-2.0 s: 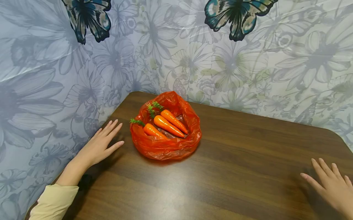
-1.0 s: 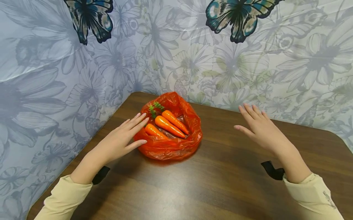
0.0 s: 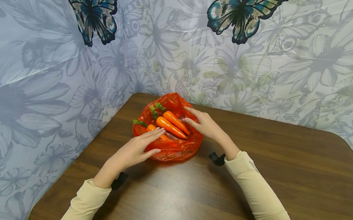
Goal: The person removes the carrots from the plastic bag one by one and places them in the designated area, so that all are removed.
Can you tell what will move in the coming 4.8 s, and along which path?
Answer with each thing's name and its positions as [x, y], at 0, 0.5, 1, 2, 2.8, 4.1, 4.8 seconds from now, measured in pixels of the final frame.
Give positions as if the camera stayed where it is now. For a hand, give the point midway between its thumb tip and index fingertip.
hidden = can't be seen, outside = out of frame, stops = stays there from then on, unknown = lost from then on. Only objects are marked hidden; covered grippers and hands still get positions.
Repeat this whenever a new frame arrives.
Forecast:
orange carrot with green top: [174, 121] [174, 121] [174, 121] [174, 120] [175, 120] [211, 114] [230, 125]
left hand: [161, 143] [160, 146] [158, 149] stops
right hand: [184, 114] [181, 120] [181, 124] [183, 128] [186, 125] [232, 116] [251, 127]

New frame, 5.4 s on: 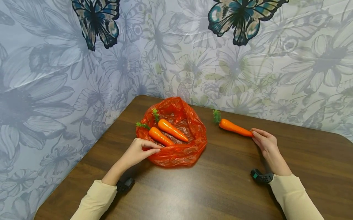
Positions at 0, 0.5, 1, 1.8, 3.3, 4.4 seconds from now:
right hand: [253, 130] [255, 131] [256, 131] [267, 126] [180, 129] [180, 132]

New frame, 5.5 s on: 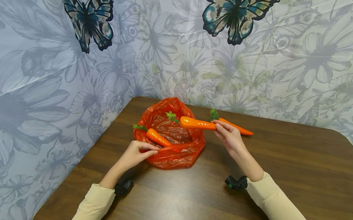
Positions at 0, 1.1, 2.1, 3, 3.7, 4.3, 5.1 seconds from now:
orange carrot with green top: [196, 124] [238, 136] [233, 143] stops
right hand: [215, 122] [261, 140] [253, 144] [258, 134] [189, 128] [165, 142] [164, 146]

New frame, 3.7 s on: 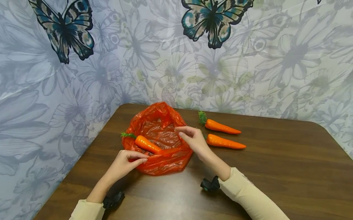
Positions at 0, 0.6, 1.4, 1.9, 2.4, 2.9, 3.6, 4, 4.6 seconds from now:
orange carrot with green top: [147, 145] [147, 145] [147, 145] [148, 146] [147, 144] [148, 134] [173, 132] [195, 137] [220, 153]
right hand: [178, 131] [155, 148] [154, 151] [156, 150] [157, 148] [160, 140] [187, 138] [211, 143] [237, 159]

